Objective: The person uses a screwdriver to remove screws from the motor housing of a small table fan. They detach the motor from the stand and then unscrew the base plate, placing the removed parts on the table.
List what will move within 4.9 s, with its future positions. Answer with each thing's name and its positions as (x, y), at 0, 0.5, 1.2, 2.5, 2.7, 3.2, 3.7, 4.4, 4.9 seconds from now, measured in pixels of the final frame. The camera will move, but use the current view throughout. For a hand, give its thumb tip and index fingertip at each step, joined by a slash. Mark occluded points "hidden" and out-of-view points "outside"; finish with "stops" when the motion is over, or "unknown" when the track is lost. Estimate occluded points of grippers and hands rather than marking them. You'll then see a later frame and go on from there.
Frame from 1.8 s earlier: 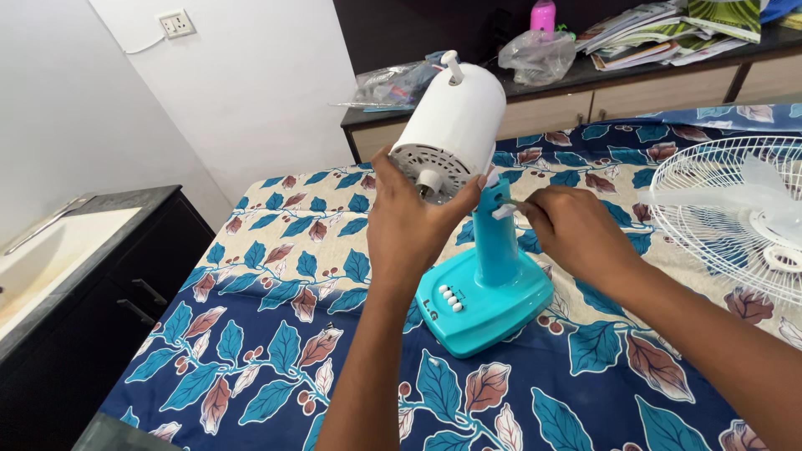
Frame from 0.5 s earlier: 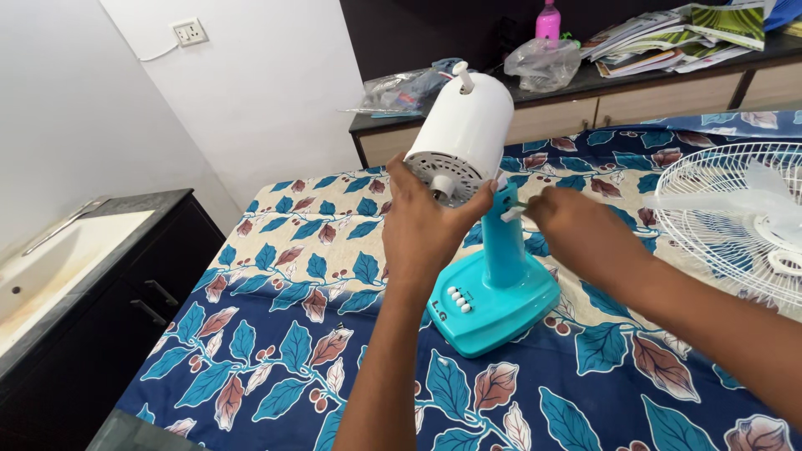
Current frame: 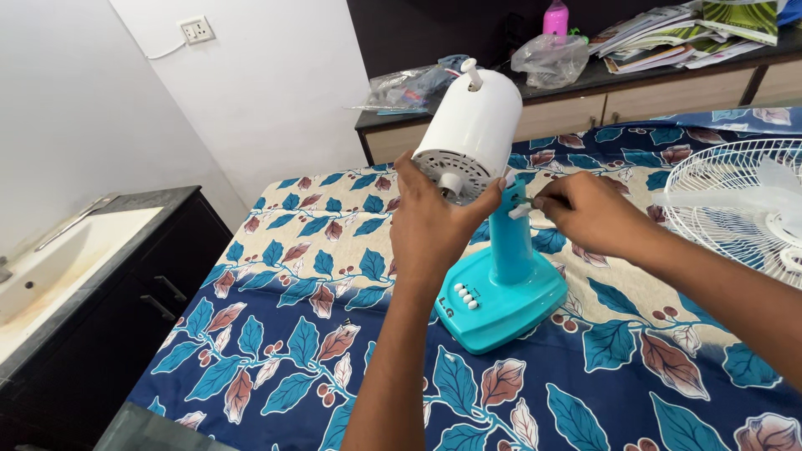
right hand: (543, 208)/(542, 213) (549, 212)/(562, 228) (544, 209)/(535, 218) (543, 204)/(546, 213) (547, 214)/(538, 202) (544, 208)/(549, 214) (558, 223)/(538, 196) (544, 216)/(542, 202) (562, 214)/(542, 193)

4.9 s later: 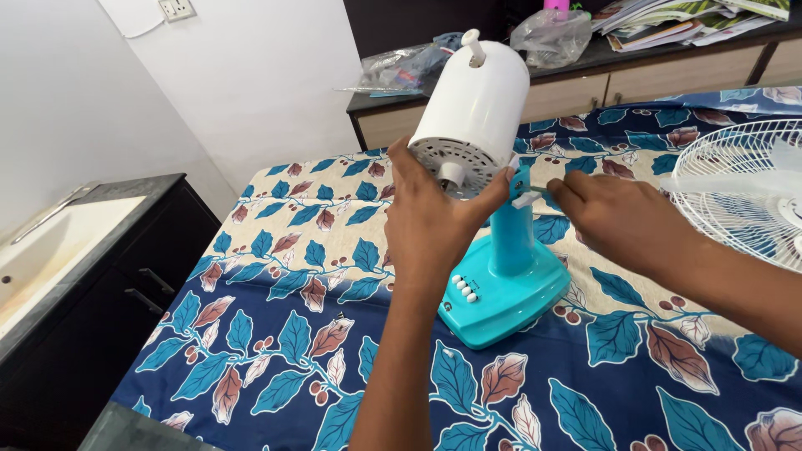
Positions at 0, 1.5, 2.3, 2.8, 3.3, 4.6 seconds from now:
right hand: (577, 209)/(555, 185) (573, 211)/(557, 185) (574, 213)/(552, 181) (582, 213)/(554, 191) (548, 194)/(575, 222) (544, 209)/(542, 227)

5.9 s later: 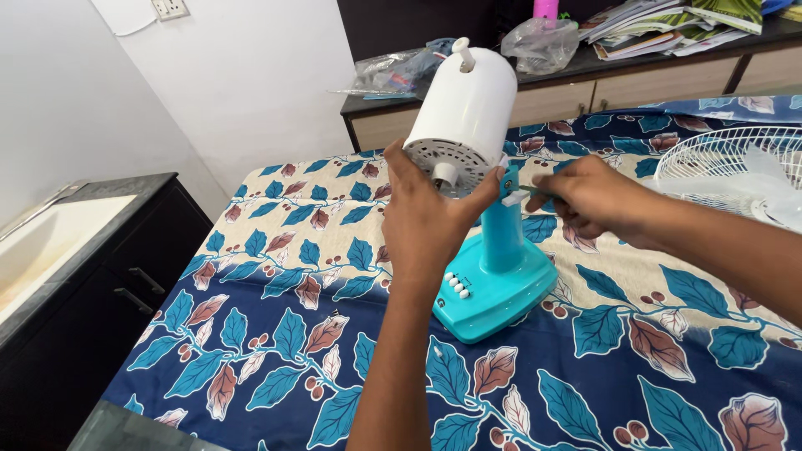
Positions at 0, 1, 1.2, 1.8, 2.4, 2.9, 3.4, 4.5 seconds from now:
white fan motor housing: (462, 114) (463, 111) (464, 111) (466, 113) (468, 112) (470, 114) (465, 116) (486, 118)
green-handled screwdriver: (535, 190) (543, 195) (535, 189) (525, 256) (472, 285) (407, 292) (368, 308) (564, 200)
left hand: (501, 173)/(411, 145) (504, 173)/(412, 142) (503, 171)/(412, 145) (503, 177)/(411, 142) (504, 181)/(412, 143) (510, 178)/(414, 146) (504, 179)/(410, 148) (505, 143)/(389, 87)
right hand: (541, 183)/(535, 214) (542, 207)/(543, 206) (574, 211)/(551, 182) (525, 267)/(528, 266) (472, 298)/(473, 287) (413, 303)/(409, 287) (363, 325)/(367, 303) (561, 209)/(559, 200)

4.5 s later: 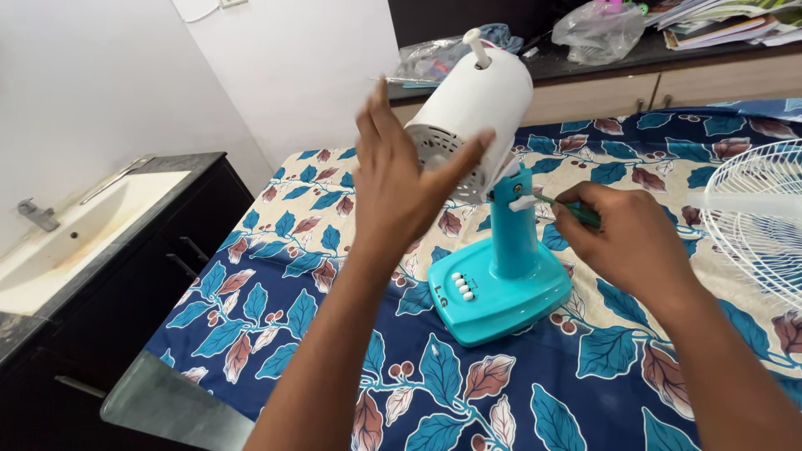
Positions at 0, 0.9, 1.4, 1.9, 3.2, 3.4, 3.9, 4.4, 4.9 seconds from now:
green-handled screwdriver: (564, 207) (566, 208) (552, 207) (538, 202) (542, 202) (539, 201) (540, 205) (553, 204) (543, 195)
left hand: (489, 145)/(379, 83) (523, 92)/(465, 50) (525, 94)/(469, 39) (525, 95)/(475, 40) (522, 95)/(476, 42) (519, 96)/(474, 46) (525, 97)/(472, 53) (530, 95)/(476, 53) (530, 92)/(476, 53)
right hand: (559, 216)/(561, 206) (557, 214)/(559, 208) (550, 210)/(549, 202) (552, 225)/(541, 201) (554, 217)/(551, 204) (555, 214)/(544, 198) (547, 214)/(535, 227) (541, 205)/(559, 222) (578, 217)/(573, 203)

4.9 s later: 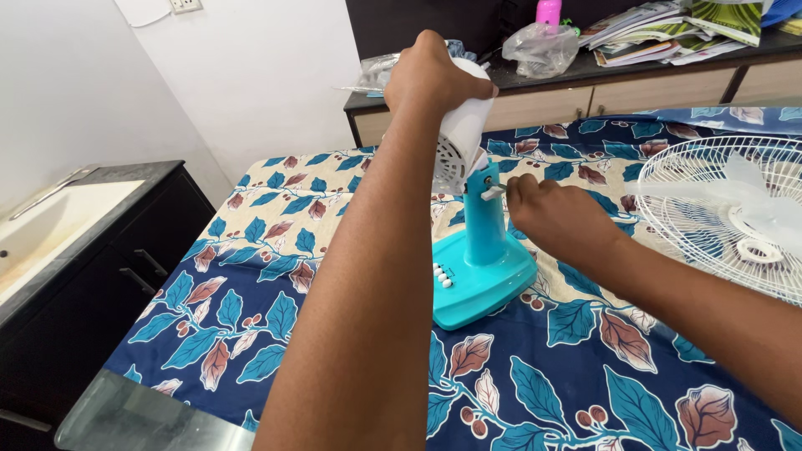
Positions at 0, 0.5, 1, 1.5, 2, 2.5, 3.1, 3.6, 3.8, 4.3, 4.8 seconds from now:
right hand: (537, 206)/(532, 194) (514, 199)/(505, 215) (534, 205)/(522, 178) (514, 196)/(519, 194) (518, 192)/(517, 189) (510, 194)/(507, 219) (540, 209)/(533, 190) (532, 207)/(519, 188) (541, 206)/(530, 183) (508, 196)/(502, 216) (516, 197)/(520, 195)

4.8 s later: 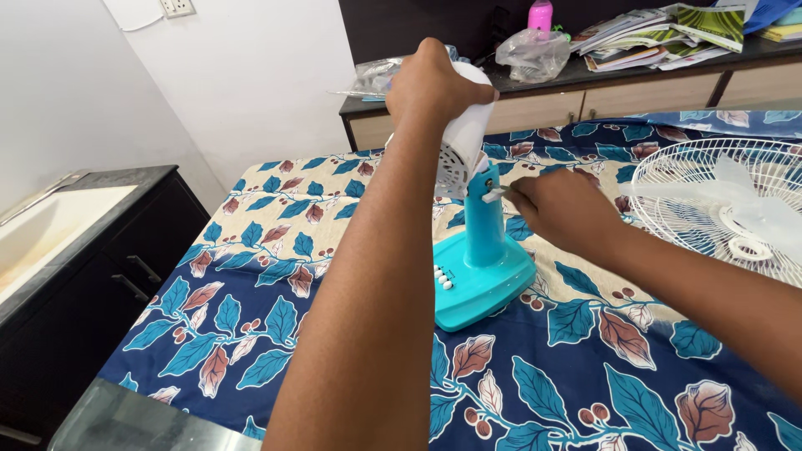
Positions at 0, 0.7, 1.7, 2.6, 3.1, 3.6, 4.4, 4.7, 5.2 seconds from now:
right hand: (515, 198)/(519, 196) (542, 208)/(520, 179) (513, 190)/(533, 208) (519, 195)/(517, 207) (541, 206)/(530, 181) (513, 201)/(508, 220) (511, 195)/(501, 217) (519, 203)/(513, 197) (521, 197)/(515, 208)

